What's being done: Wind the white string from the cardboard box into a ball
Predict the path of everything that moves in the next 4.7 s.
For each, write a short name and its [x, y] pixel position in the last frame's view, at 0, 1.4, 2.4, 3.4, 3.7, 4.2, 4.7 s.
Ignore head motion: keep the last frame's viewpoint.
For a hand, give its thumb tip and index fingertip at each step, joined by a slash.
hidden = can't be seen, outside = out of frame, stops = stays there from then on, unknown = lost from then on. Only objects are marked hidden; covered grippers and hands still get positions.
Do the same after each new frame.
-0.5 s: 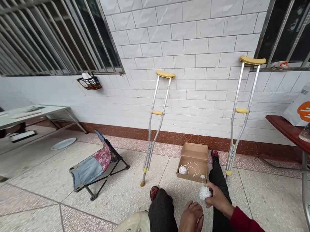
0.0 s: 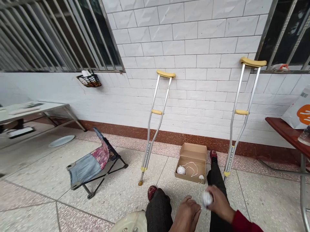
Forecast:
white string ball: [207, 198] [200, 217] [202, 208] [202, 212] [206, 180] [205, 217] [206, 211]
right hand: [209, 207]/[205, 196] [204, 229]/[201, 214] [206, 214]/[202, 203] [206, 223]/[203, 211] [206, 185]/[208, 180] [210, 228]/[205, 213] [209, 213]/[207, 202]

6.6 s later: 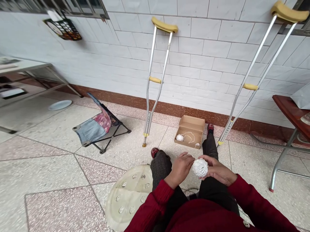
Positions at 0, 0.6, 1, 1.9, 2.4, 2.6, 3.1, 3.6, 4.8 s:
white string ball: [200, 168] [197, 172] [206, 145] [206, 144] [204, 170] [204, 145] [198, 177] [203, 148] [198, 171]
left hand: [194, 160]/[196, 164] [193, 165]/[193, 169] [198, 167]/[197, 174] [199, 170]/[198, 178] [195, 166]/[195, 170] [198, 168]/[197, 175] [193, 166]/[194, 171] [197, 169]/[195, 175] [194, 160]/[193, 167]
right hand: [203, 175]/[198, 162] [199, 175]/[197, 166] [207, 147]/[207, 142] [206, 148]/[207, 143] [207, 173]/[201, 165] [205, 148]/[206, 144] [199, 180]/[196, 171] [204, 153]/[205, 147] [201, 176]/[196, 164]

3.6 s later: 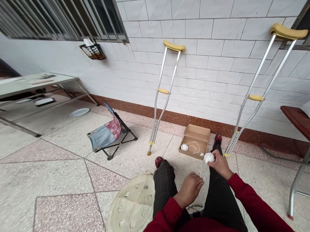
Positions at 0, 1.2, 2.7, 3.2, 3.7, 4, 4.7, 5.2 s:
white string ball: [209, 159] [203, 184] [203, 196] [209, 160] [206, 188] [205, 184] [202, 192] [207, 171]
left hand: [202, 182]/[201, 188] [200, 172]/[199, 179] [201, 178]/[200, 185] [206, 185]/[206, 192] [199, 172]/[197, 181] [198, 173]/[197, 183] [198, 180]/[198, 188] [201, 191]/[200, 201]
right hand: [210, 164]/[211, 158] [206, 189]/[202, 176] [208, 203]/[203, 187] [210, 162]/[212, 157] [211, 198]/[205, 186] [210, 192]/[205, 178] [207, 201]/[202, 186] [209, 174]/[205, 166]

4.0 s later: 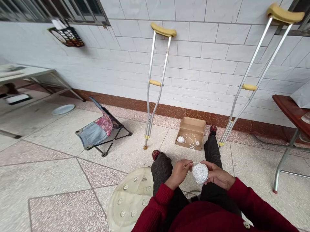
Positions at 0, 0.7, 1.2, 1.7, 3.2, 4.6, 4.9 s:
white string ball: [200, 173] [198, 180] [202, 160] [196, 173] [228, 140] [198, 166] [197, 174]
left hand: [194, 163]/[193, 172] [194, 169]/[194, 177] [197, 179]/[196, 188] [191, 179]/[193, 181] [183, 157]/[183, 165] [192, 171]/[189, 181] [192, 165]/[191, 174]
right hand: [206, 180]/[200, 167] [203, 188]/[197, 175] [204, 164]/[201, 156] [196, 177]/[195, 168] [232, 141]/[226, 133] [198, 172]/[198, 160] [198, 182]/[193, 168]

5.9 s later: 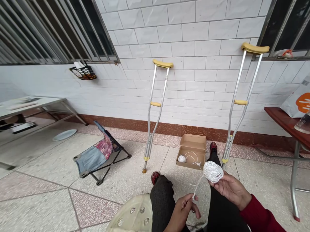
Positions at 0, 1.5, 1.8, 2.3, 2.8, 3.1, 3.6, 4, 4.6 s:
white string ball: [213, 171] [220, 141] [195, 163] [199, 164] [205, 162] [193, 205] [201, 182] [201, 174] [202, 198]
left hand: [195, 197]/[199, 201] [167, 179]/[169, 181] [188, 169]/[188, 159] [196, 192]/[197, 200] [197, 198]/[195, 217] [184, 174]/[182, 187] [198, 201]/[194, 213] [202, 199]/[201, 213] [198, 191]/[199, 204]
right hand: [217, 175]/[213, 171] [220, 145]/[220, 137] [197, 168]/[196, 157] [199, 165]/[200, 161] [207, 160]/[205, 157] [197, 215]/[191, 194] [203, 190]/[200, 178] [203, 180]/[201, 172] [206, 208]/[199, 190]

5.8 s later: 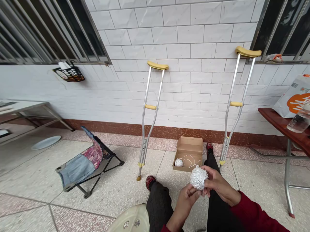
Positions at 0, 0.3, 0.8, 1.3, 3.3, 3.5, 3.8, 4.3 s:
white string ball: [199, 179] [200, 180] [198, 191] [198, 219] [200, 186] [203, 188] [198, 213] [200, 176]
left hand: [203, 190]/[205, 190] [199, 209]/[197, 223] [195, 203]/[196, 214] [190, 207]/[192, 212] unknown
right hand: [201, 184]/[197, 173] [201, 189]/[199, 176] [199, 195]/[194, 183] [203, 228]/[195, 207] [203, 188]/[198, 179] [204, 197]/[201, 184] [204, 226]/[195, 204] [202, 185]/[199, 173]

